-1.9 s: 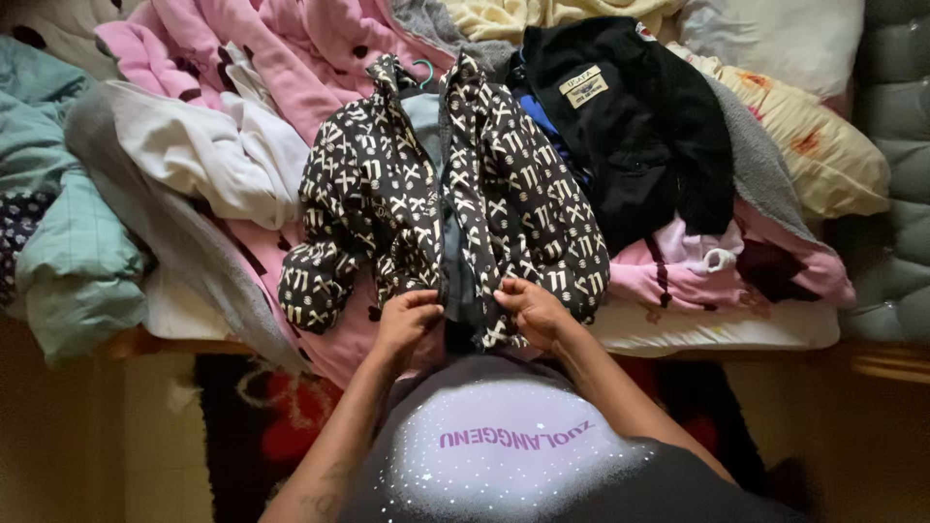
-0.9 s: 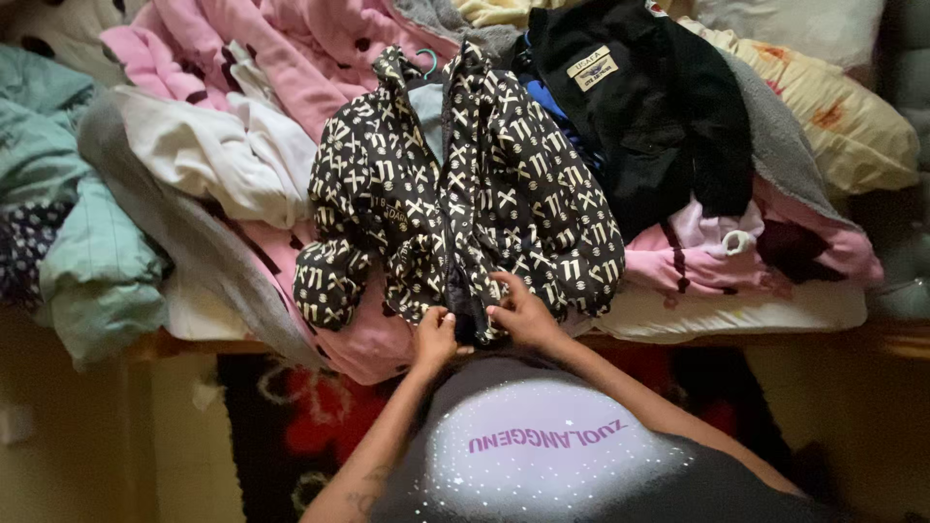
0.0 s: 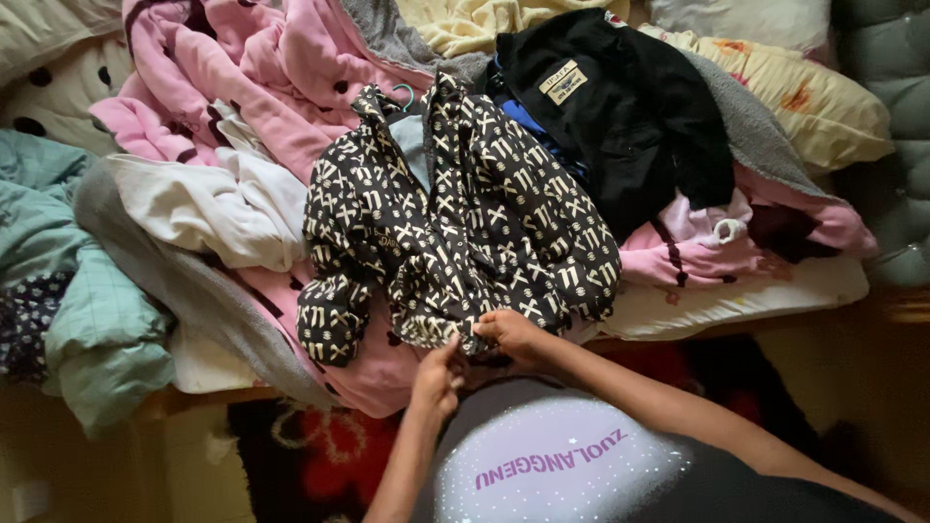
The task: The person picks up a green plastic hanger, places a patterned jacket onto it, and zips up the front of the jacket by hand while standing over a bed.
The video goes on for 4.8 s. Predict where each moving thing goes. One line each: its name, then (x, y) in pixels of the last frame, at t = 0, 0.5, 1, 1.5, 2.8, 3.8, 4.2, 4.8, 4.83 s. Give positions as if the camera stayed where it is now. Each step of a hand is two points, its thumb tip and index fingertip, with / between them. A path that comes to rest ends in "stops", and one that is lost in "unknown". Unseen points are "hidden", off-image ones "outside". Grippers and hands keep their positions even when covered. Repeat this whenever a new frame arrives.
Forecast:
left hand: (457, 335)/(455, 349) (449, 335)/(440, 323) (465, 327)/(457, 320) (466, 328)/(459, 323) (471, 326)/(461, 317) (453, 321)/(448, 311) (445, 300)/(453, 296) (448, 290)/(450, 290) (450, 293)/(451, 292)
right hand: (473, 327)/(475, 337) (484, 327)/(476, 324) (482, 325)/(482, 316) (482, 320)/(478, 319) (481, 328)/(484, 332) (464, 306)/(465, 311) (475, 314)/(475, 310) (470, 295)/(469, 297) (470, 297)/(469, 299)

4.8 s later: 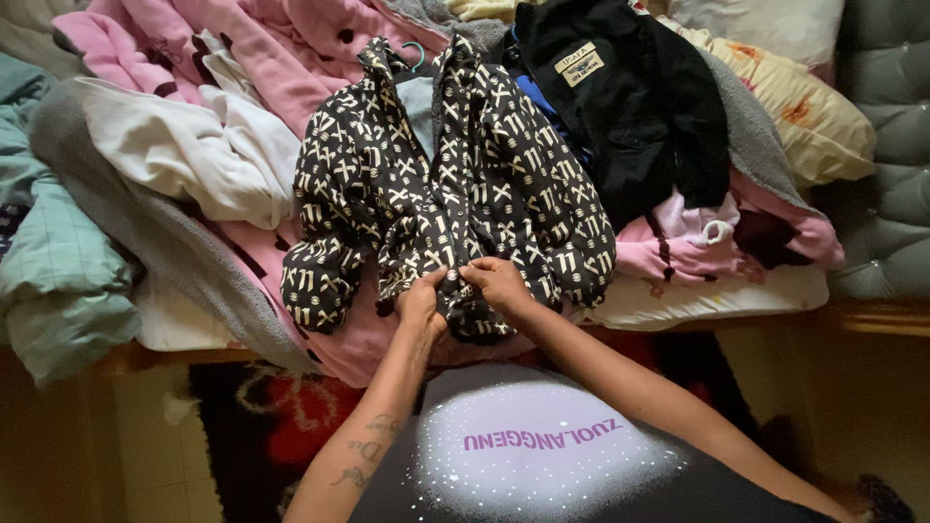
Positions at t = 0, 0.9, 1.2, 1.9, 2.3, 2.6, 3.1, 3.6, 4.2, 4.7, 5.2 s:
left hand: (441, 264)/(442, 264) (456, 268)/(452, 270) (442, 265)/(434, 260) (445, 272)/(440, 277) (449, 283)/(452, 276) (433, 308)/(437, 298) (442, 240)/(435, 261) (431, 250)/(432, 251) (426, 270)/(419, 276) (433, 250)/(433, 261) (432, 254)/(426, 265)
right hand: (462, 270)/(461, 272) (469, 274)/(471, 269) (456, 268)/(457, 267) (458, 277)/(459, 277) (450, 254)/(463, 266) (453, 248)/(455, 257) (461, 253)/(459, 256) (454, 258)/(454, 251) (449, 230)/(449, 235) (454, 255)/(451, 256) (445, 244)/(454, 244)

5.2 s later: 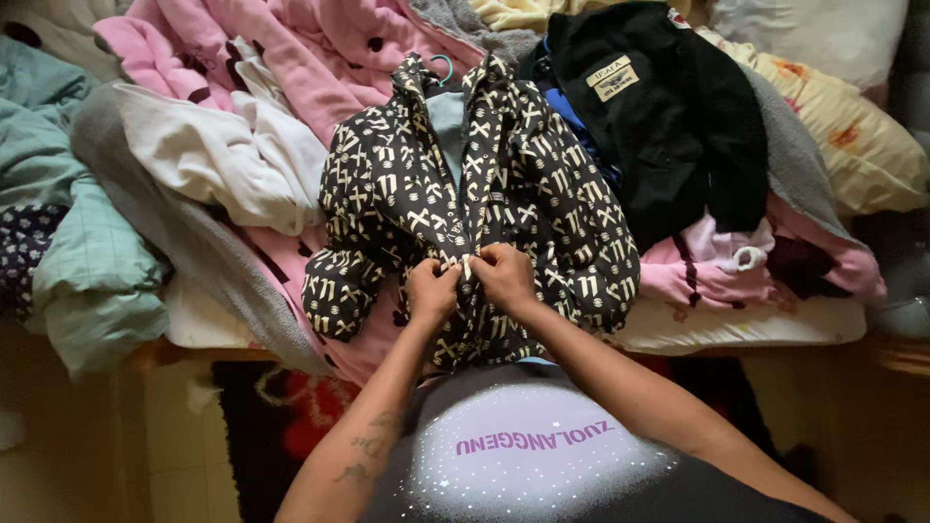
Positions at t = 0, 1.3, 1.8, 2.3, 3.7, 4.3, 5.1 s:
black and cream patterned jacket on a green hanger: (474, 212) (469, 212) (473, 215) (471, 229) stops
left hand: (458, 267)/(451, 277) (461, 265)/(458, 264) (460, 270)/(459, 267) (455, 267)/(446, 276) (440, 279)/(414, 282) (450, 266)/(450, 272) (458, 268)/(454, 274)
right hand: (471, 257)/(480, 258) (471, 265)/(475, 270) (475, 265)/(474, 261) (470, 305)/(470, 298) (501, 264)/(509, 265) (499, 268)/(500, 273) (469, 261)/(474, 259)

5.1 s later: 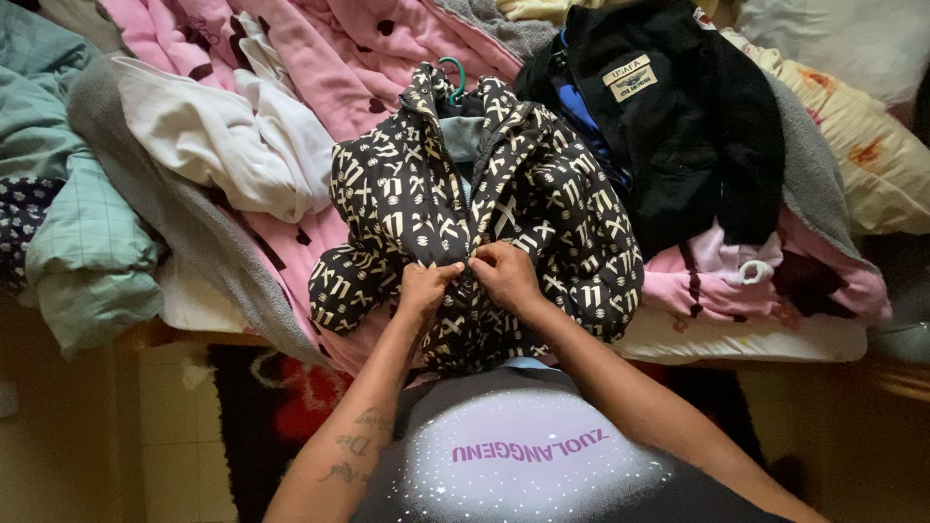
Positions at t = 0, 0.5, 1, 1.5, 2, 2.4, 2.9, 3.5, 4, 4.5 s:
black and cream patterned jacket on a green hanger: (477, 228) (477, 229) (479, 231) (477, 231) (477, 229) (473, 232) (464, 236) (464, 233) (452, 237) (457, 240)
left hand: (462, 265)/(457, 271) (462, 266)/(454, 273) (460, 269)/(457, 269) (452, 262)/(454, 264) (454, 250)/(450, 256) (467, 286)/(459, 274) (409, 277)/(371, 272) (438, 251)/(426, 238) (442, 255)/(439, 277) (463, 291)/(457, 276)
right hand: (473, 259)/(478, 256) (474, 267)/(476, 261) (475, 271)/(473, 270) (469, 269)/(466, 266) (471, 283)/(470, 280) (482, 221)/(478, 227) (491, 252)/(488, 255) (481, 266)/(477, 268) (468, 267)/(476, 272) (457, 260)/(466, 277)

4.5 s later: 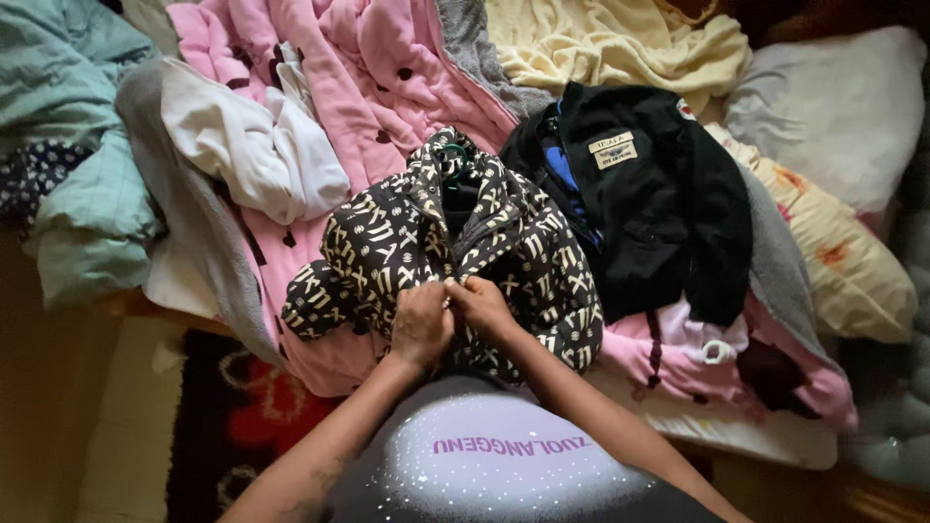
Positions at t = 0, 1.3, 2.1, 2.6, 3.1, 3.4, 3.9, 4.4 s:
left hand: (446, 308)/(444, 293) (432, 283)/(425, 281) (428, 282)/(425, 278) (428, 281)/(425, 272) (437, 283)/(434, 270) (432, 279)/(424, 267) (432, 250)/(423, 247) (442, 275)/(436, 248)
right hand: (448, 280)/(452, 299) (448, 289)/(446, 291) (440, 285)/(446, 287) (442, 284)/(448, 287) (445, 284)/(453, 289) (444, 288)/(448, 295) (434, 300)/(443, 305) (484, 249)/(481, 256)

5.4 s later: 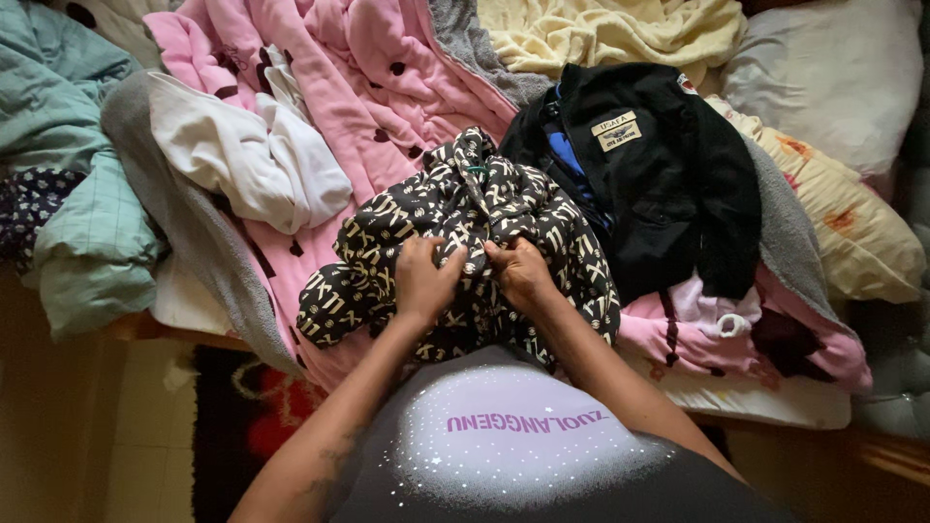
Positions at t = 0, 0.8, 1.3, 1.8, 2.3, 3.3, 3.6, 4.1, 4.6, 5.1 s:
left hand: (464, 246)/(442, 242) (461, 251)/(453, 254) (460, 259)/(458, 259) (464, 266)/(460, 268) (459, 264)/(455, 263) (471, 227)/(446, 222) (439, 236)/(442, 225) (447, 262)/(452, 253) (447, 249)/(428, 239) (462, 266)/(455, 264)
right hand: (490, 244)/(493, 242) (477, 255)/(487, 266) (470, 260)/(479, 265) (474, 266)/(480, 270) (470, 271)/(470, 263) (498, 260)/(496, 271) (505, 263)/(502, 274) (466, 244)/(457, 258) (479, 247)/(473, 253) (483, 248)/(476, 258)

